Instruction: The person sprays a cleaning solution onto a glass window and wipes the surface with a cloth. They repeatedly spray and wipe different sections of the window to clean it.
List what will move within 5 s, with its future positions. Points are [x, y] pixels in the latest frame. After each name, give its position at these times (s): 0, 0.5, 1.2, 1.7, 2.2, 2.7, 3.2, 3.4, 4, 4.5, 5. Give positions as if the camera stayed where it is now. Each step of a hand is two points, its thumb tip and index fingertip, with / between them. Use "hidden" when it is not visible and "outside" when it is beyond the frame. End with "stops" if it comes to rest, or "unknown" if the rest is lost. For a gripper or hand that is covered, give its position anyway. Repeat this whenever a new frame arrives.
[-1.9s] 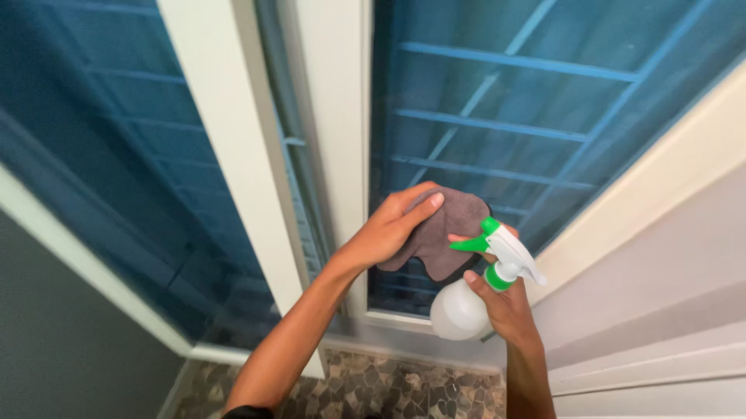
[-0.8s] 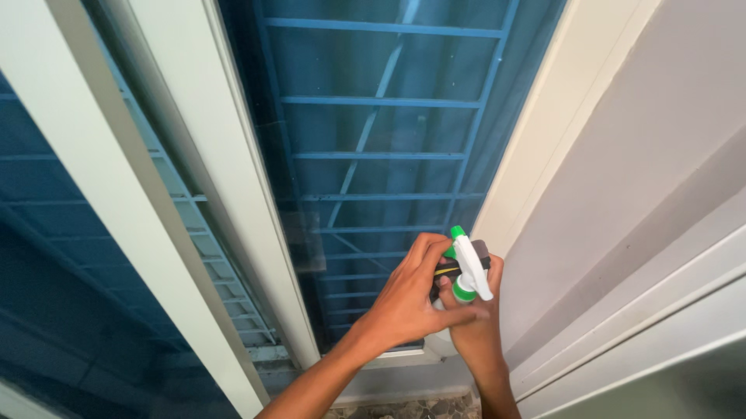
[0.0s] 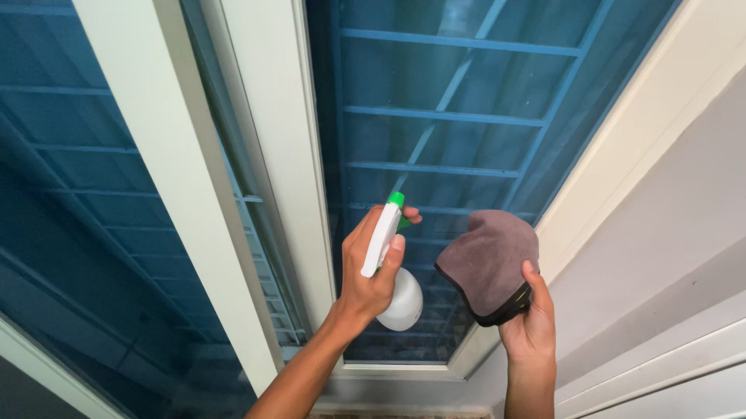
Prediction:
white spray bottle with green nozzle: [393, 268] [350, 242] [282, 239] [275, 231] [276, 229] [278, 234] [279, 231] [281, 231] [287, 239] [273, 247] [293, 245]
gray microfiber cloth: [491, 265] [514, 219] [480, 142] [497, 131] [431, 132] [384, 88] [388, 13] [395, 66] [535, 82] [380, 91] [513, 118]
left hand: [402, 235]/[410, 208] [361, 213]/[371, 187] [285, 217]/[312, 187] [274, 206]/[300, 177] [275, 200]/[298, 170] [275, 200]/[296, 172] [280, 196]/[299, 167] [281, 195]/[299, 165] [285, 203]/[305, 173] [265, 214]/[286, 186] [285, 214]/[304, 190]
right hand: [532, 265]/[512, 252] [521, 221]/[556, 209] [423, 129]/[467, 100] [445, 122]/[494, 99] [371, 153]/[396, 104] [339, 130]/[322, 70] [327, 63]/outside [348, 106]/[328, 44] [468, 83]/[512, 29] [329, 136]/[312, 73] [441, 151]/[458, 102]

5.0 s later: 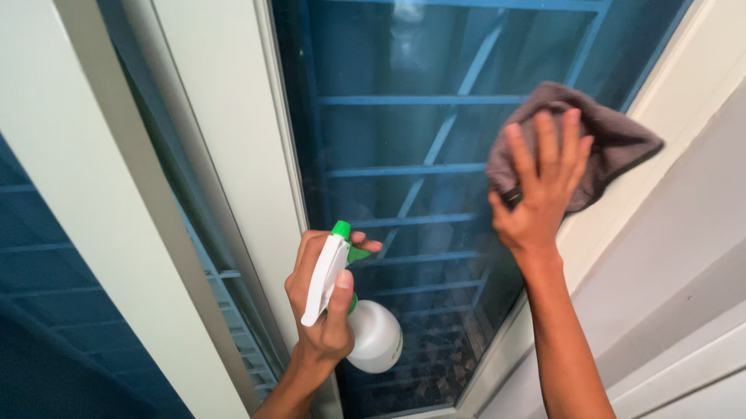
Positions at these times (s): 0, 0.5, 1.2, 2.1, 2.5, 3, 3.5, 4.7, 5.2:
white spray bottle with green nozzle: [354, 304] [351, 313] [321, 324] outside outside outside outside outside outside
gray microfiber cloth: [568, 148] [575, 185] [439, 215] [374, 318] [336, 315] [339, 323] [284, 358] [245, 408] outside
left hand: [346, 271]/[355, 238] [343, 285]/[349, 251] [328, 312]/[339, 270] [156, 403]/[204, 339] outside/[147, 373] outside outside outside outside
right hand: [486, 183]/[506, 134] [508, 186]/[553, 145] [391, 236]/[388, 205] [411, 344]/[418, 281] [372, 333]/[371, 272] [386, 332]/[366, 279] [320, 390]/[329, 313] outside/[295, 397] outside/[269, 414]

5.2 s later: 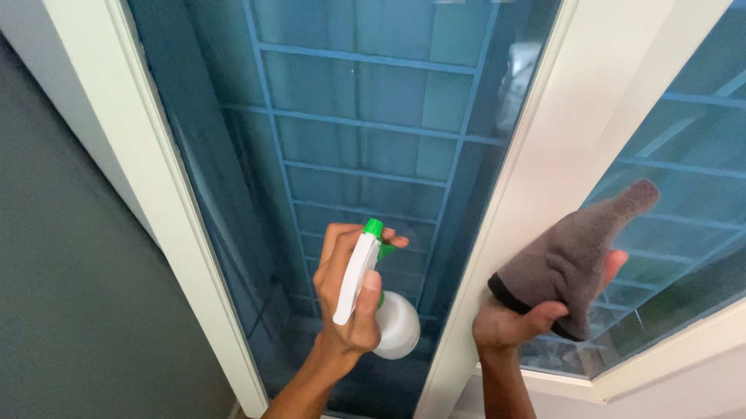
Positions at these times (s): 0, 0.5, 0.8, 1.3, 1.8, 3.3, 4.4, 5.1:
white spray bottle with green nozzle: [380, 294] [324, 329] [310, 349] [284, 371] [246, 388] [176, 341] [168, 347] [188, 342]
gray microfiber cloth: [568, 261] [540, 252] [535, 246] [535, 252] [422, 215] [350, 178] [425, 81] [373, 60]
left hand: [374, 272]/[383, 232] [324, 287]/[342, 252] [317, 317]/[336, 277] [294, 337]/[316, 289] [239, 348]/[267, 297] [162, 305]/[188, 257] [139, 312]/[172, 263] [163, 311]/[190, 257]
right hand: [557, 305]/[610, 262] [510, 285]/[554, 228] [516, 283]/[557, 226] [500, 276]/[543, 230] [368, 240]/[357, 187] [306, 211]/[273, 155] [348, 115]/[327, 27] [319, 116]/[267, 30]

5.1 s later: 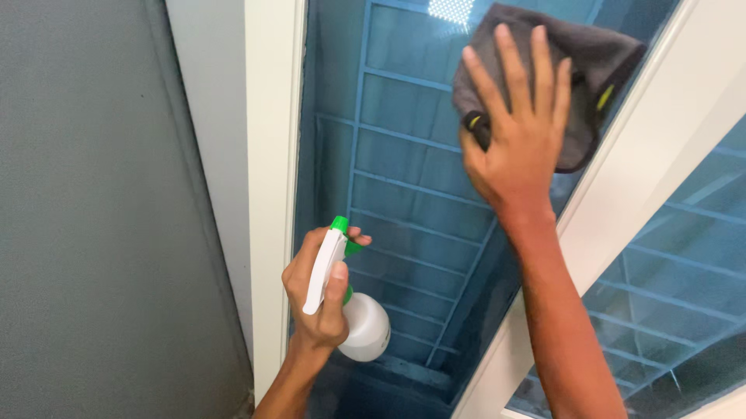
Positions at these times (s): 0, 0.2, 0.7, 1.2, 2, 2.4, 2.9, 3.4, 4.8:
white spray bottle with green nozzle: [347, 294] [372, 288] [368, 298] [289, 313] [299, 332] [349, 340] [315, 327] [272, 319] [273, 308]
gray microfiber cloth: [543, 86] [595, 109] [559, 162] [380, 111] [434, 128] [562, 159] [459, 163] [360, 153] [361, 106]
left hand: [340, 261]/[347, 225] [363, 256]/[370, 222] [360, 261]/[366, 228] [287, 279]/[294, 242] [298, 295]/[304, 256] [347, 301]/[355, 261] [312, 283]/[319, 249] [267, 277]/[274, 248] [268, 267]/[276, 236]
right hand: [471, 125]/[465, 54] [510, 135]/[524, 64] [483, 168]/[509, 106] [337, 149]/[313, 91] [389, 167]/[371, 114] [488, 180]/[504, 119] [392, 174]/[409, 118] [328, 197]/[298, 143] [314, 145]/[303, 81]

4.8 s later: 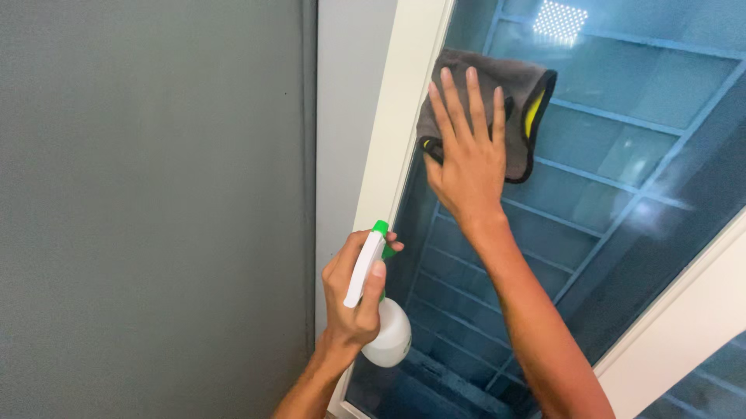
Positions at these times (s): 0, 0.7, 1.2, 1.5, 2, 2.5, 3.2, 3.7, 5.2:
white spray bottle with green nozzle: [378, 300] [453, 321] [456, 322] [410, 307] [401, 305] [460, 321] [402, 310] [422, 320] outside
gray microfiber cloth: [485, 114] [694, 151] [731, 138] [574, 98] [505, 111] outside [524, 101] [534, 146] [604, 392]
left hand: [380, 260]/[387, 231] [458, 284]/[465, 250] [463, 281]/[470, 249] [415, 268]/[420, 238] [405, 263]/[413, 235] [468, 280]/[476, 252] [406, 272]/[411, 243] [426, 280]/[431, 250] [561, 416]/[580, 404]
right hand: [426, 148]/[432, 84] [594, 179]/[615, 108] [614, 154]/[669, 85] [498, 128]/[510, 60] [455, 143]/[451, 86] [667, 152]/[729, 73] [461, 136]/[462, 69] [480, 187]/[472, 125] [630, 349]/[602, 327]

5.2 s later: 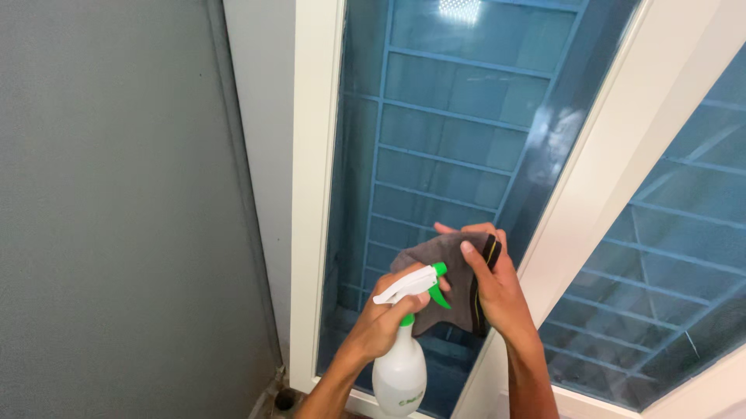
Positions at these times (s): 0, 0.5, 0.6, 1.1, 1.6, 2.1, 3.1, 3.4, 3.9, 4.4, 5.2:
white spray bottle with green nozzle: [403, 338] [408, 300] [408, 301] [452, 280] [515, 284] [543, 281] [589, 267] [609, 263] [609, 265] [602, 259] [570, 247]
gray microfiber cloth: [455, 277] [396, 237] [389, 236] [329, 208] [426, 206] [433, 156] [492, 140] [515, 161] [528, 167] [540, 152] [440, 106]
left hand: [423, 300]/[442, 292] [423, 261]/[419, 241] [428, 262]/[417, 240] [354, 227]/[327, 181] [449, 248]/[475, 225] [463, 179]/[461, 138] [508, 173]/[534, 135] [525, 201]/[558, 170] [554, 205]/[574, 164] [559, 188]/[586, 152] [468, 133]/[486, 97]
right hand: [466, 240]/[454, 233] [400, 326]/[419, 247] [393, 304]/[418, 241] [436, 263]/[444, 225] [504, 261]/[511, 232] [530, 254]/[535, 220] [574, 239]/[587, 209] [595, 233]/[605, 204] [597, 233]/[610, 203] [592, 227]/[607, 198] [556, 217]/[568, 186]

